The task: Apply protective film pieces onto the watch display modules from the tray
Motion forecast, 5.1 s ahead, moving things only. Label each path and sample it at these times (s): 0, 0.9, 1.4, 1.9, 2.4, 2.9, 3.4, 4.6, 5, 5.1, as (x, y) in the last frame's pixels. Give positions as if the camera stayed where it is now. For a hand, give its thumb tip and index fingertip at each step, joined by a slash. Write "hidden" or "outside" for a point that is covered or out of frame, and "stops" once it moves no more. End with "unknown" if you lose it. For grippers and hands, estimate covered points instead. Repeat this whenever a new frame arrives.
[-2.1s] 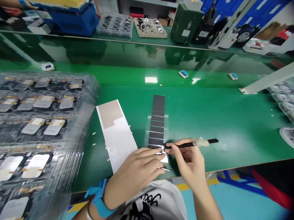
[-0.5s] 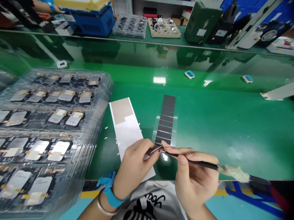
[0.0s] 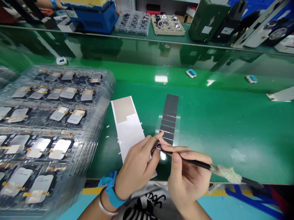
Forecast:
black tweezers with taped grip: (204, 166) (201, 162) (201, 166) (204, 166) (201, 164) (193, 161) (196, 164) (213, 150) (203, 147) (201, 148)
watch display module: (155, 147) (154, 147) (155, 145) (155, 145) (155, 145) (12, 116) (35, 117) (39, 116) stops
watch display module: (59, 114) (59, 114) (59, 114) (59, 114) (59, 114) (59, 114) (59, 114) (156, 202) (168, 163) (168, 165)
left hand: (158, 147)/(166, 133) (159, 149)/(165, 130) (157, 147)/(165, 129) (157, 147)/(165, 131) (158, 145)/(165, 131) (16, 116)/(23, 111) (45, 110)/(51, 101) (150, 204)/(152, 207) (172, 167)/(173, 165) (172, 168)/(173, 167)
right hand: (176, 154)/(182, 158) (174, 150)/(181, 155) (175, 152)/(182, 157) (176, 153)/(184, 157) (173, 153)/(181, 156) (176, 152)/(187, 155) (173, 154)/(185, 158) (186, 146)/(190, 146) (182, 149)/(184, 148) (181, 150)/(184, 149)

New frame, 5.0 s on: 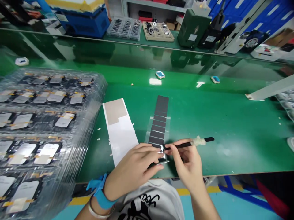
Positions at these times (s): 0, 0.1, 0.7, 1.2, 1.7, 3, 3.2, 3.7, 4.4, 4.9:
black tweezers with taped grip: (189, 144) (187, 144) (191, 143) (197, 152) (191, 163) (186, 159) stops
watch display module: (158, 161) (159, 163) (158, 161) (152, 150) (147, 149) (148, 145) stops
left hand: (162, 165)/(163, 163) (162, 166)/(163, 164) (162, 166)/(161, 165) (152, 151)/(150, 154) (151, 148)/(157, 134) (148, 148)/(155, 130) (148, 148)/(155, 130) (148, 147)/(156, 130) stops
right hand: (171, 147)/(173, 146) (171, 147)/(173, 146) (173, 145)/(176, 146) (181, 149)/(185, 151) (164, 154)/(172, 156) (163, 151)/(170, 152) (162, 151)/(169, 153) (160, 152)/(167, 154) (162, 151)/(169, 152) (161, 152)/(167, 154)

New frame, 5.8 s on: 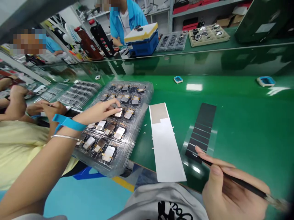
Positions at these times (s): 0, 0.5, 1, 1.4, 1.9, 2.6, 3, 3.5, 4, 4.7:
black tweezers with taped grip: (250, 188) (251, 189) (253, 175) (251, 170) (251, 169) (244, 167) (265, 179) (246, 177) (241, 173) (239, 170)
watch display module: (129, 114) (126, 114) (155, 162) (198, 174) (199, 173) (191, 156) (188, 153) (185, 151) stops
left hand: (121, 110)/(121, 108) (127, 114)/(129, 112) (146, 160)/(153, 162) (198, 173)/(202, 174) (198, 170)/(202, 173) (188, 156)/(190, 159) (189, 153)/(190, 154) (188, 152)/(196, 136) stops
right hand: (206, 165)/(220, 172) (207, 162)/(221, 172) (212, 157)/(224, 163) (219, 162)/(224, 163) (220, 161)/(226, 162) (234, 161)/(235, 164) (224, 162)/(234, 166) (207, 159)/(218, 161) (206, 157)/(215, 158) (206, 156)/(216, 157)

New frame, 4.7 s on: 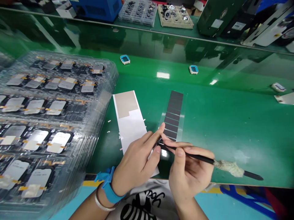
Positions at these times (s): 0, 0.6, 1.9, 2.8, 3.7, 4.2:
black tweezers with taped grip: (207, 159) (209, 165) (208, 166) (211, 175) (198, 159) (204, 165)
watch display module: (157, 142) (157, 142) (157, 143) (50, 126) (75, 110) (75, 110)
watch display module: (16, 79) (16, 79) (16, 79) (16, 79) (6, 77) outside
left hand: (159, 145)/(167, 124) (158, 144)/(167, 125) (158, 143)/(167, 126) (46, 139)/(55, 135) (6, 80)/(21, 72) (9, 79)/(14, 71)
right hand: (177, 148)/(187, 151) (177, 151)/(188, 154) (176, 152)/(187, 156) (184, 154)/(191, 162) (178, 150)/(177, 150) (183, 148)/(188, 153)

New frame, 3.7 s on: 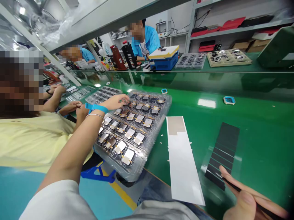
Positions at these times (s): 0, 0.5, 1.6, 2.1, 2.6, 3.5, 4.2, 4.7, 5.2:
black tweezers with taped grip: (269, 212) (277, 216) (293, 210) (293, 211) (290, 209) outside outside stops
watch display module: (125, 102) (124, 101) (221, 201) (222, 201) (221, 201) (211, 176) (207, 173) stops
left hand: (126, 103)/(129, 100) (126, 103)/(127, 99) (223, 205)/(227, 204) (223, 205)/(228, 202) (223, 204)/(227, 201) (213, 180)/(221, 175) (212, 176)/(221, 164) (210, 176)/(222, 163) (209, 174)/(221, 163)
right hand: (234, 186)/(233, 188) (242, 183)/(249, 193) (247, 190)/(253, 193) (247, 191)/(255, 195) (246, 192)/(251, 194) (254, 198)/(275, 207) (235, 187)/(251, 194) stops

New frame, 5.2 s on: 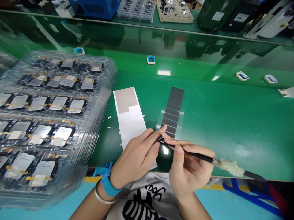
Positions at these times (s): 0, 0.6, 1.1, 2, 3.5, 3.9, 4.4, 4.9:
black tweezers with taped grip: (208, 159) (205, 161) (209, 161) (194, 155) (170, 127) (171, 128) (209, 139) (207, 145)
watch display module: (157, 139) (157, 141) (157, 142) (44, 127) (17, 73) (16, 73) (13, 73) (13, 73)
watch display module: (38, 80) (38, 80) (38, 80) (38, 80) (38, 80) outside (160, 162) (165, 155)
left hand: (158, 142)/(168, 126) (158, 143)/(168, 126) (158, 142)/(166, 127) (30, 129)/(41, 123) (22, 84)/(33, 79) (13, 83)/outside (166, 170)/(168, 166) (167, 158)/(170, 154)
right hand: (176, 147)/(186, 150) (173, 149)/(183, 152) (178, 148)/(187, 151) (170, 149)/(178, 149) (147, 132)/(149, 129) (149, 133)/(151, 131) (185, 138)/(188, 137) (184, 144)/(187, 144)

